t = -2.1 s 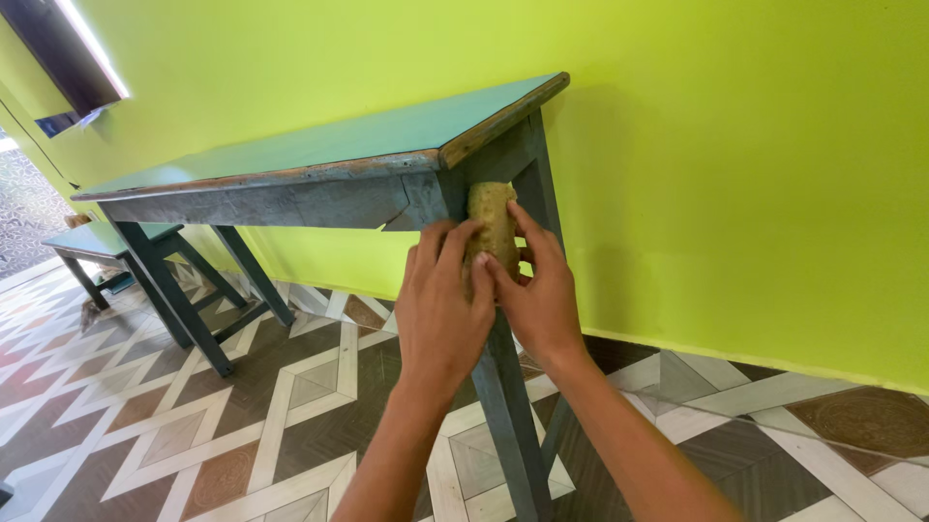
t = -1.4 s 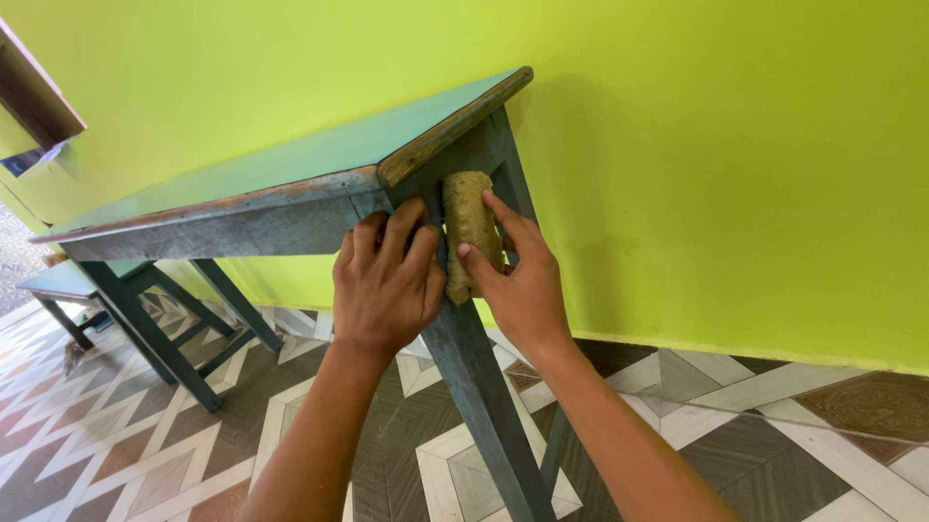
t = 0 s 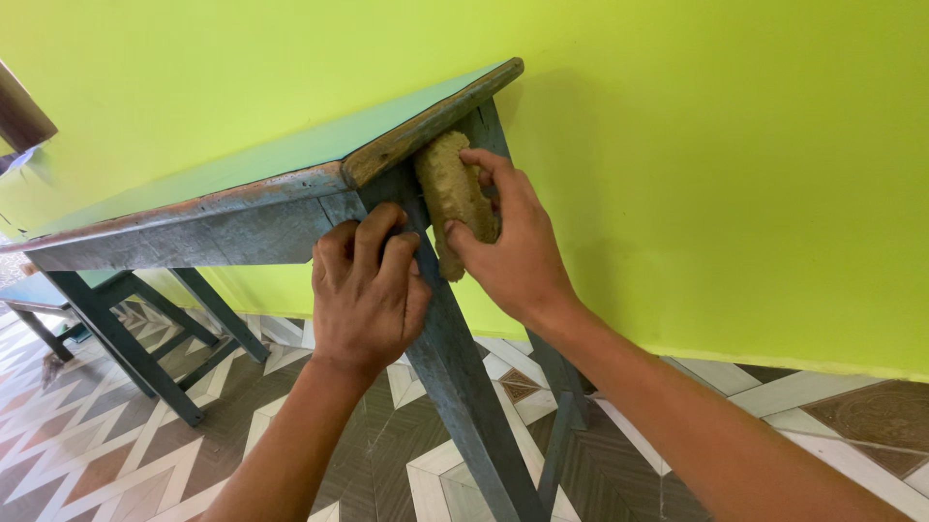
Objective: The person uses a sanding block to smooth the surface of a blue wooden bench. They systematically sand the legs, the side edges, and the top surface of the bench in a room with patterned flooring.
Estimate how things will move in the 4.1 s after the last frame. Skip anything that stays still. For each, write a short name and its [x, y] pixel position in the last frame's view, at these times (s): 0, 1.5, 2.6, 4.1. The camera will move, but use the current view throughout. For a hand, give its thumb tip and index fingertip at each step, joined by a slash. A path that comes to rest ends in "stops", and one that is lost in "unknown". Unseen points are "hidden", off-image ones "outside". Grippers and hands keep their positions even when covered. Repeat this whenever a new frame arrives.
yellow-brown sponge block: [454, 203] [464, 188] [458, 191] [562, 305]
right hand: [452, 224]/[468, 151] [462, 210]/[483, 144] [452, 219]/[480, 148] [556, 311]/[575, 275]

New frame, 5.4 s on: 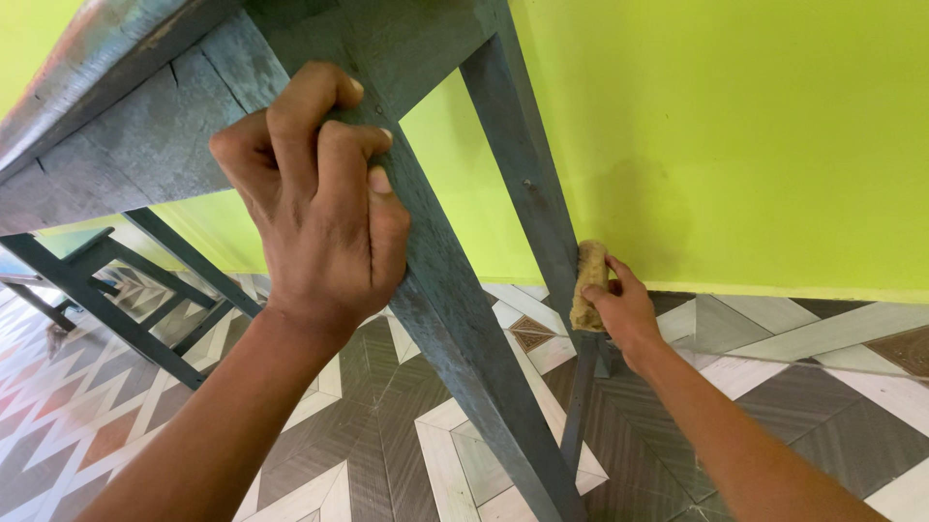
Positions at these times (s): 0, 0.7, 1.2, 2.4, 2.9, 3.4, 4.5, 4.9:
yellow-brown sponge block: [589, 286] [592, 271] [599, 337] [599, 360] [571, 274] [521, 151] [378, 244] [317, 263]
left hand: [383, 180]/[376, 159] [383, 177]/[376, 155] [396, 183]/[385, 158] [392, 187]/[385, 165] [394, 193]/[388, 168] [399, 223]/[389, 199] [385, 362]/[354, 295] [333, 369]/[248, 300]
right hand: [586, 289]/[603, 257] [588, 276]/[605, 251] [595, 337]/[612, 320] [598, 359]/[612, 343] [570, 269]/[585, 253] [519, 154]/[545, 121] [400, 296]/[382, 226] [374, 302]/[296, 283]

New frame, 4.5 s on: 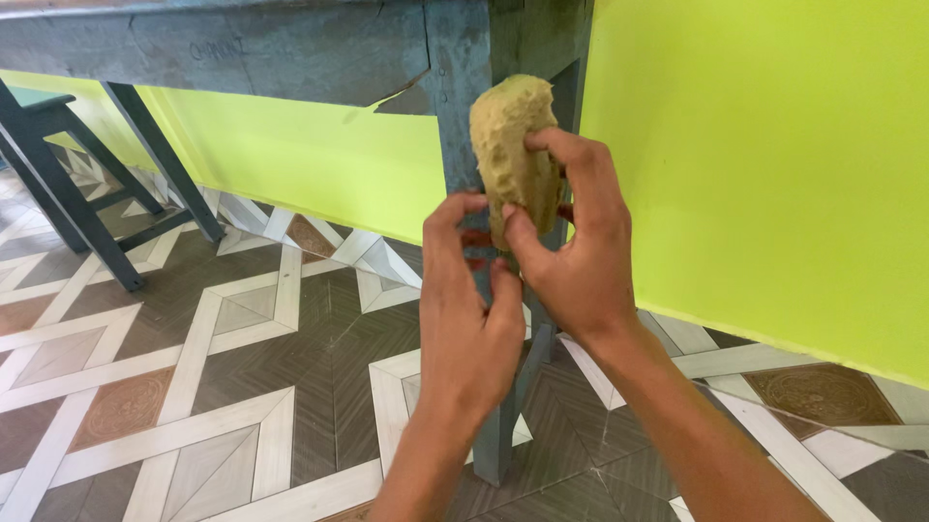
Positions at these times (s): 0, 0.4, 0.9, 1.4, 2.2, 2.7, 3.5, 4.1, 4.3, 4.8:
yellow-brown sponge block: [517, 160] [461, 162] [464, 262] [471, 236] [471, 314] [468, 334] [479, 408] [474, 272] [492, 208] [496, 33]
left hand: [497, 267]/[478, 202] [451, 263]/[384, 182] [460, 314]/[434, 267] [466, 305]/[426, 242] [460, 333]/[433, 300] [451, 355]/[431, 323] [464, 414]/[456, 395] [442, 315]/[432, 256] [476, 295]/[441, 219] [483, 150]/[452, 54]
right hand: [515, 213]/[534, 142] [495, 212]/[445, 174] [486, 295]/[453, 255] [492, 276]/[470, 224] [491, 348]/[470, 311] [488, 372]/[466, 343] [514, 431]/[479, 411] [498, 307]/[473, 271] [516, 242]/[492, 198] [520, 94]/[502, 12]

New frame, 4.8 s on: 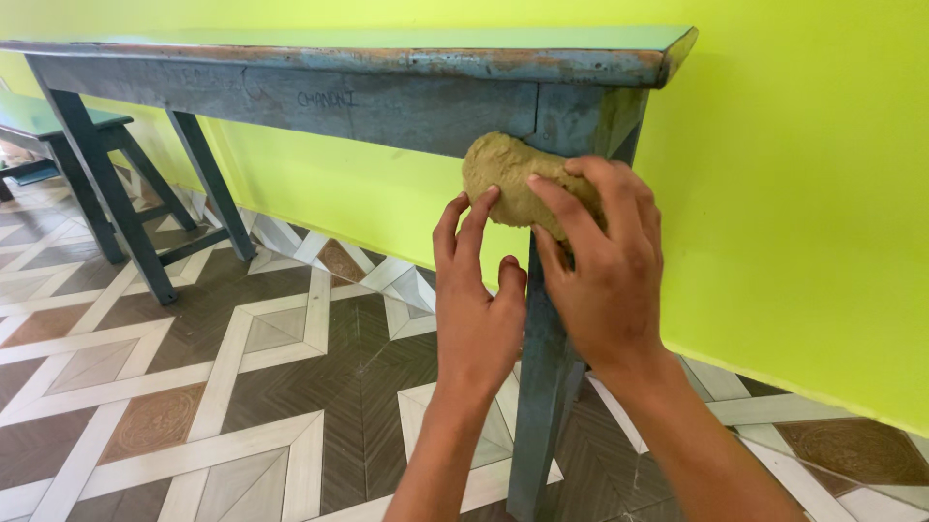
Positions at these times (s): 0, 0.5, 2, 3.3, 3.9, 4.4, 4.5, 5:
yellow-brown sponge block: [530, 186] [477, 163] [441, 143] [391, 140] [386, 110] [363, 122] [344, 127] [286, 101]
left hand: [507, 268]/[491, 191] [485, 253]/[449, 179] [453, 230]/[418, 157] [374, 214]/[366, 143] [380, 180]/[351, 109] [357, 189]/[328, 118] [339, 188]/[311, 122] [295, 147]/[265, 102]
right hand: [543, 232]/[539, 181] [506, 193]/[482, 154] [474, 173]/[445, 136] [413, 184]/[385, 140] [416, 155]/[404, 119] [381, 173]/[365, 130] [364, 178]/[349, 135] [308, 145]/[285, 109]

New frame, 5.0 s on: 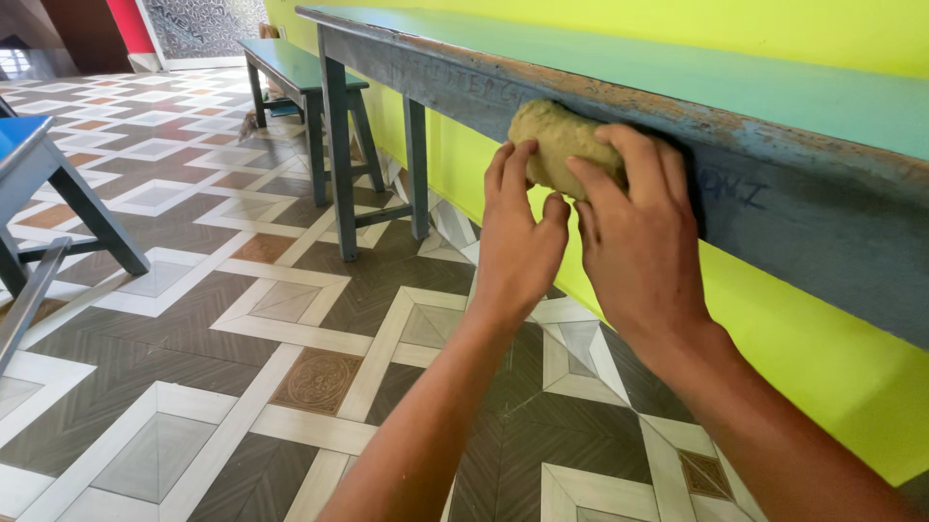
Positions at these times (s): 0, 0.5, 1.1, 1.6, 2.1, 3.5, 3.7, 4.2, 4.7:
yellow-brown sponge block: [566, 149] [546, 144] [553, 155] [541, 153] [569, 102] [548, 110] [585, 128] [604, 130] [491, 117]
left hand: [552, 200]/[528, 142] [535, 200]/[514, 140] [548, 218]/[526, 152] [536, 207]/[526, 149] [533, 149]/[539, 97] [524, 148]/[517, 119] [568, 165]/[559, 135] [580, 165]/[571, 137] [477, 150]/[468, 129]
right hand: [583, 208]/[576, 164] [577, 198]/[559, 156] [591, 202]/[569, 167] [579, 190]/[562, 163] [600, 121]/[584, 82] [568, 133]/[548, 95] [624, 153]/[604, 120] [635, 154]/[625, 120] [517, 141]/[497, 106]

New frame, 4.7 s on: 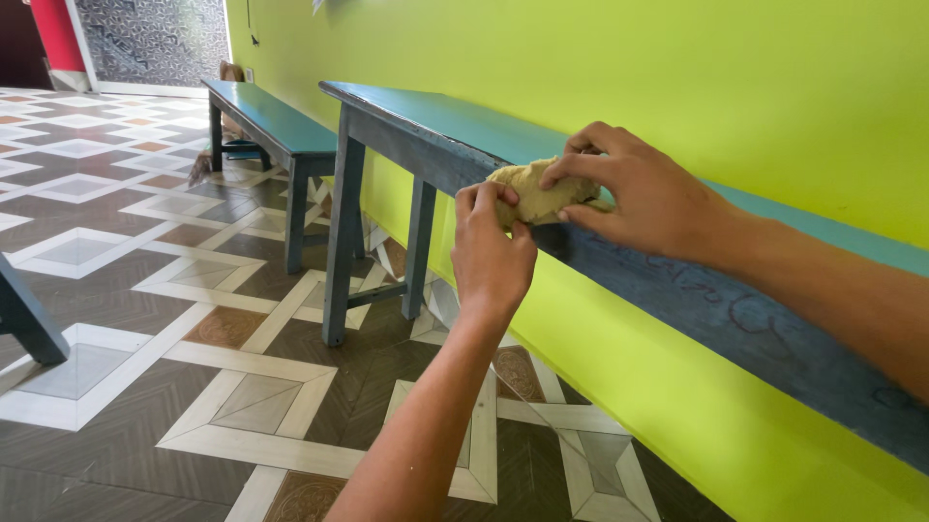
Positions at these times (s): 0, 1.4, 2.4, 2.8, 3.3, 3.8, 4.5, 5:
yellow-brown sponge block: [540, 191] [485, 154] [492, 142] [504, 156] [526, 194] [607, 300] [753, 432] [816, 512]
left hand: [517, 223]/[508, 199] [458, 181]/[451, 157] [486, 182]/[464, 150] [490, 193]/[468, 160] [514, 230]/[492, 201] [611, 326]/[555, 295] [806, 466]/[707, 425] outside/[774, 515]
right hand: [571, 221]/[551, 182] [501, 170]/[488, 139] [504, 157]/[500, 131] [517, 164]/[510, 138] [546, 212]/[535, 174] [618, 326]/[593, 280] [787, 429]/[753, 408] [832, 461]/[767, 454]

